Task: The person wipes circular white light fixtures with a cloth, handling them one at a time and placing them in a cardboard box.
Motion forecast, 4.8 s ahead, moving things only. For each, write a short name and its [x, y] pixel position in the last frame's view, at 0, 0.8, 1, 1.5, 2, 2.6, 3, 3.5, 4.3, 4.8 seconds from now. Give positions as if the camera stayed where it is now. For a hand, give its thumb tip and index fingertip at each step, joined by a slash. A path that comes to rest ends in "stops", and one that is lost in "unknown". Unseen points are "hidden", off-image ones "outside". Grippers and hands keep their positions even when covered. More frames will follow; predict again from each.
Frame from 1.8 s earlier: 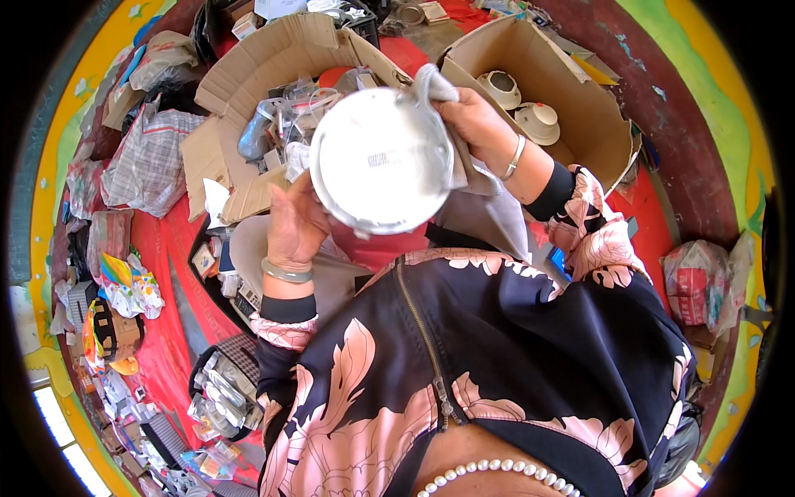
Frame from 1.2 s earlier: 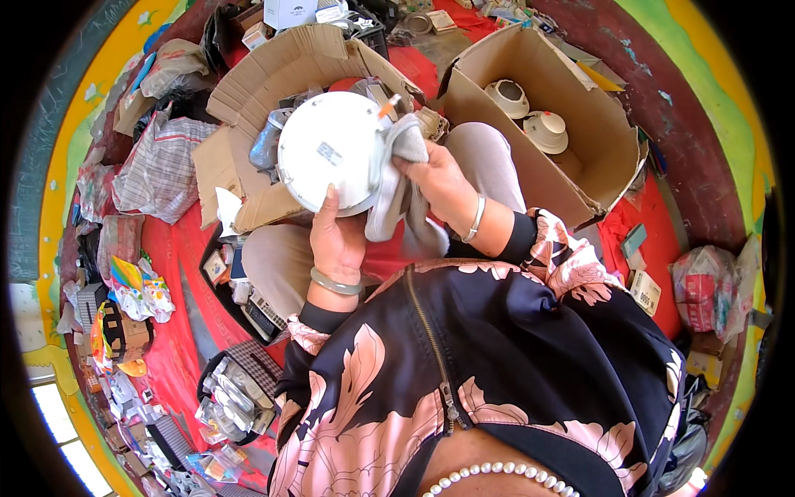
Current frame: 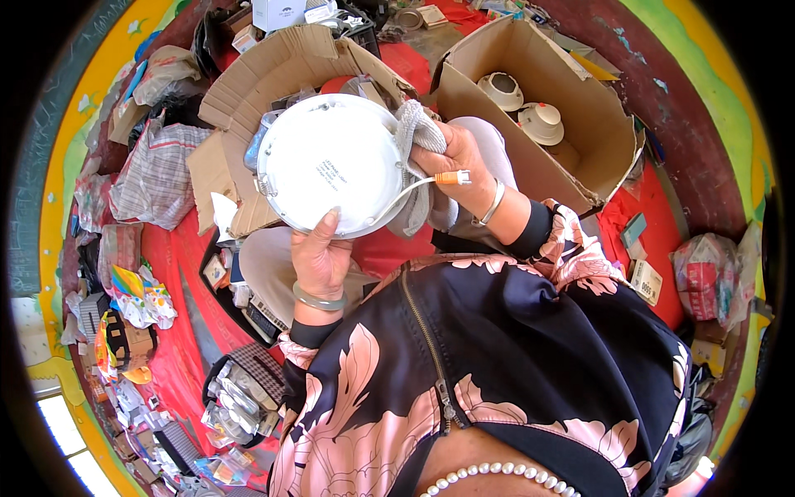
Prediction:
round white light fixture: [332, 165] [345, 174] [356, 177] [406, 209] [407, 220] [400, 210] [404, 219] [399, 212] [377, 213] [342, 200]
grey cloth: [417, 155] [432, 149] [438, 139] [420, 133] [409, 157] [422, 115] [381, 174] [363, 160] [389, 150] [431, 97]
left hand: [332, 216]/[318, 184] [341, 224]/[323, 189] [346, 229]/[330, 192] [385, 243]/[387, 221] [383, 245]/[389, 227] [378, 235]/[382, 213] [383, 233]/[387, 212] [378, 229]/[381, 206] [357, 236]/[362, 218] [316, 237]/[314, 208]
right hand: [408, 151]/[402, 145] [420, 142]/[406, 131] [413, 135]/[404, 123] [416, 148]/[410, 134] [406, 172]/[403, 165] [408, 109]/[399, 97] [383, 181]/[382, 175] [350, 162]/[355, 152] [374, 165]/[370, 155] [441, 50]/[427, 40]

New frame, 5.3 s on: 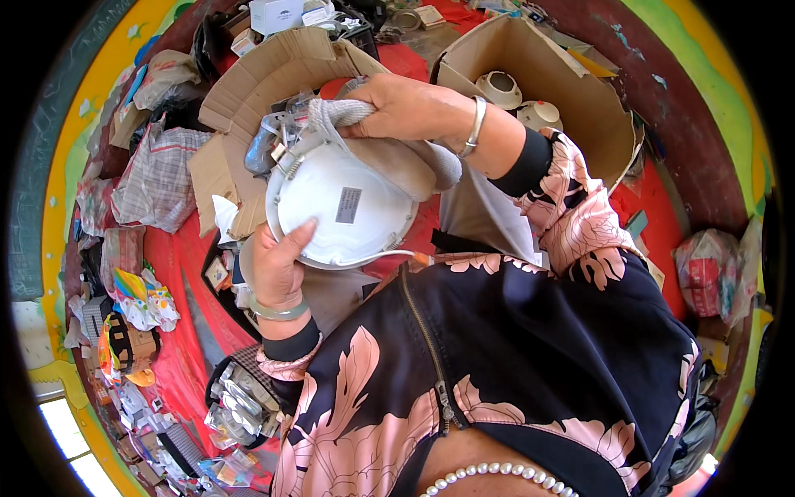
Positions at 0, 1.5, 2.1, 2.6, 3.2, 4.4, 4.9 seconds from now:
round white light fixture: [343, 203] [327, 191] [298, 180] [302, 180] [258, 202] [281, 186] [301, 193]
grey cloth: [383, 149] [325, 133] [410, 126] [350, 127] [458, 154] [405, 209] [412, 184]
left hand: [312, 229]/[305, 195] [251, 197]/[282, 165] [227, 212]/[245, 180] [241, 199]/[257, 175] [209, 234]/[221, 203] [228, 222]/[237, 191] [238, 239]/[251, 204]
right hand: [341, 139]/[342, 128] [352, 186]/[308, 148] [422, 94]/[418, 92] [371, 154]/[338, 114] [442, 66]/[429, 56] [351, 162]/[343, 170] [362, 136]/[346, 140]

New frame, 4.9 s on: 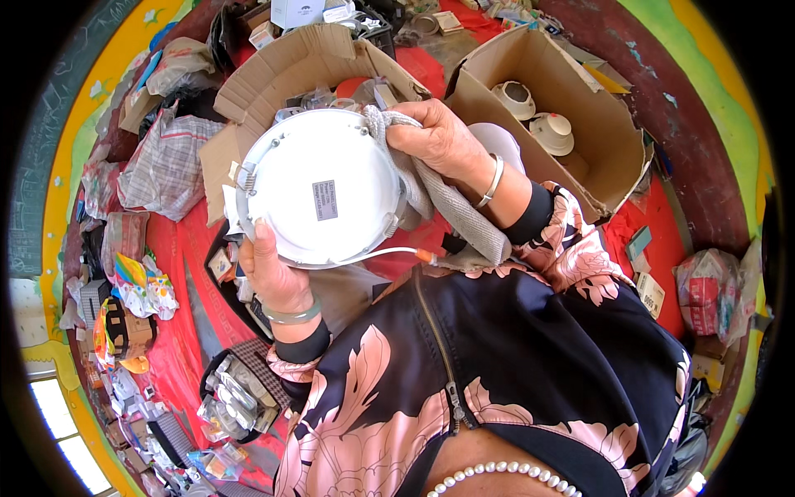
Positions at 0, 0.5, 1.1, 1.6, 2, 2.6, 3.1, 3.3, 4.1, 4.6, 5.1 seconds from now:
round white light fixture: [320, 188] [355, 210] [326, 185] [307, 183] [320, 163] [383, 214] [370, 210] [377, 213] [369, 215] [344, 204] [309, 185]
grey cloth: [435, 186] [444, 183] [428, 197] [418, 217] [432, 210] [462, 174] [461, 193] [456, 194] [452, 194] [434, 208] [455, 165]
left hand: [253, 230]/[268, 196] [287, 224]/[302, 219] [260, 207]/[276, 179] [245, 213]/[259, 182] [255, 212]/[275, 178] [367, 199]/[367, 168] [345, 199]/[345, 181] [360, 203]/[357, 187] [334, 209]/[332, 185] [297, 212]/[294, 187] [272, 201]/[259, 180]
right hand: [388, 135]/[371, 138] [385, 145]/[391, 149] [388, 144]/[377, 154] [380, 167]/[368, 181] [392, 145]/[375, 150] [400, 161]/[406, 156] [412, 162]/[407, 159] [403, 161]/[401, 157] [403, 166]/[396, 161] [406, 174]/[398, 174] [457, 98]/[440, 99]

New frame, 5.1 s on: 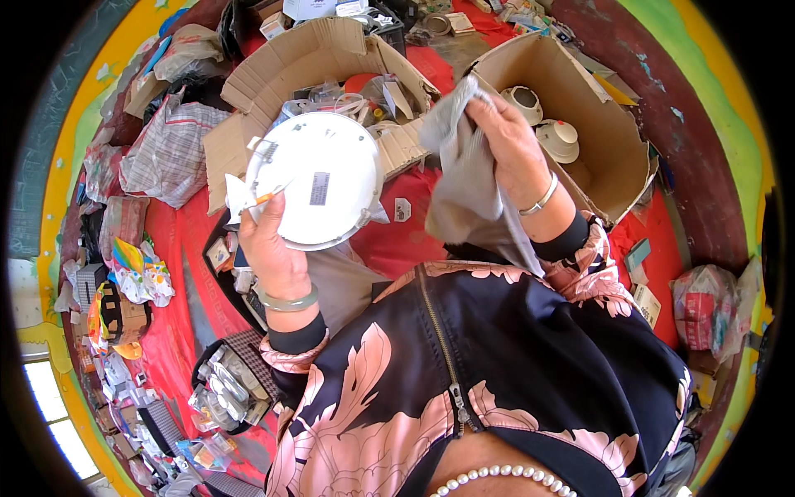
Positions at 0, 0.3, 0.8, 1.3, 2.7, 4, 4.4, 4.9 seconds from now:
round white light fixture: [314, 180] [353, 174] [351, 174] [316, 182] [307, 150] [310, 158] [304, 156] [316, 154]
grey cloth: [462, 168] [377, 131] [409, 129] [462, 132] [380, 100] [397, 171] [382, 198] [389, 205]
left hand: [276, 194]/[263, 172] [327, 182]/[317, 162] [322, 186]/[318, 169] [273, 198]/[273, 177] [267, 171]/[264, 150] [266, 178]/[266, 156] [263, 177]/[262, 157] [270, 175]/[269, 151]
right hand: [468, 101]/[451, 101] [371, 165]/[366, 118] [370, 184]/[341, 143] [486, 77]/[467, 78] [362, 172]/[341, 118] [367, 116]/[354, 129] [373, 148]/[357, 159] [382, 167]/[371, 175]

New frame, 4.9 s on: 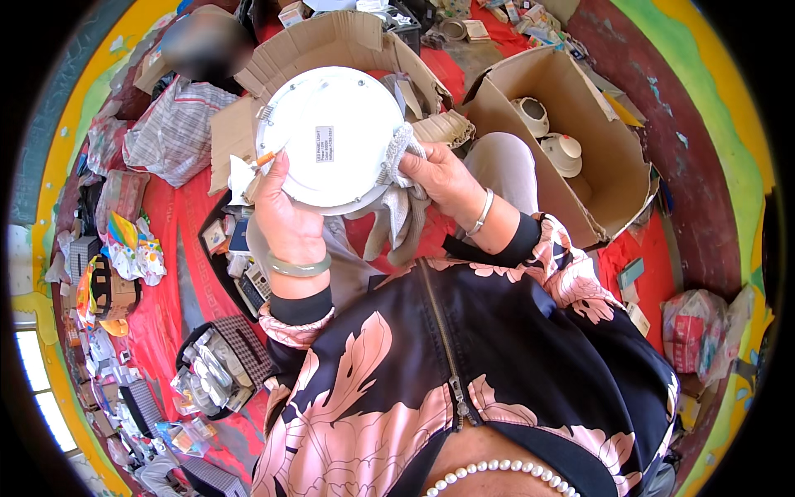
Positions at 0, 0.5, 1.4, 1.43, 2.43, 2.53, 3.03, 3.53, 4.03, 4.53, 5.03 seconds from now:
round white light fixture: [330, 139] [289, 137] [320, 143] [315, 142] [326, 142] [329, 141] [313, 142] [316, 132] [336, 136] [372, 137] [335, 146]
grey cloth: [397, 196] [415, 184] [402, 196] [406, 195] [402, 184] [405, 185] [419, 171] [377, 195] [391, 192] [441, 172] [402, 199]
left hand: [283, 154]/[283, 131] [249, 159]/[255, 137] [275, 162]/[279, 141] [272, 163]/[277, 143] [282, 160]/[284, 137] [285, 158]/[292, 141] [271, 165]/[275, 148] [270, 155]/[277, 137] [303, 154]/[309, 137] [273, 158]/[316, 134] [291, 161]/[295, 148]
right hand: [395, 158]/[383, 166] [416, 143]/[408, 155] [397, 164]/[390, 169] [402, 161]/[393, 167] [395, 154]/[396, 153] [399, 148]/[400, 148] [450, 110]/[438, 118] [377, 165]/[364, 152] [396, 148]/[380, 147] [441, 120]/[426, 121] [397, 173]/[383, 172]

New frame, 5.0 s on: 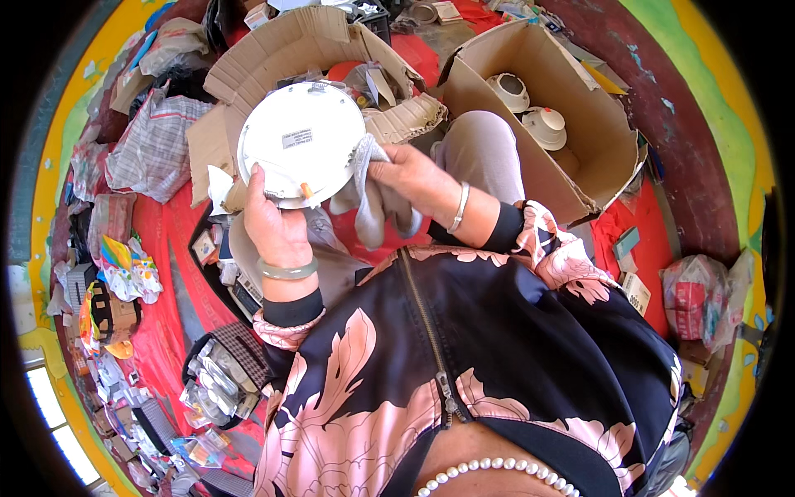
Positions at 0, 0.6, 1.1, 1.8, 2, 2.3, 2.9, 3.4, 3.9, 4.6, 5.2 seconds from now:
round white light fixture: [302, 144] [325, 137] [339, 131] [297, 152] [288, 158] [305, 152] [325, 159] [334, 167] [292, 151] [337, 160] [291, 158]
grey cloth: [374, 190] [399, 160] [408, 156] [357, 142] [448, 106] [354, 92] [338, 97] [319, 115] [330, 159] [331, 76] [451, 52]
left hand: [258, 166]/[262, 152] [279, 169]/[288, 147] [277, 160]/[295, 141] [238, 184]/[271, 143] [209, 217]/[243, 156] [220, 205]/[263, 142] [246, 197]/[290, 147] [254, 204]/[302, 154] [233, 196]/[269, 151] [266, 198]/[306, 151] [218, 206]/[243, 159]
right hand: [366, 164]/[353, 165] [399, 105]/[384, 104] [409, 107]/[388, 104] [396, 158]/[384, 140] [493, 36]/[476, 32] [346, 149]/[326, 107] [318, 148]/[312, 122] [298, 178]/[282, 155] [334, 232]/[325, 217] [298, 136]/[286, 117] outside

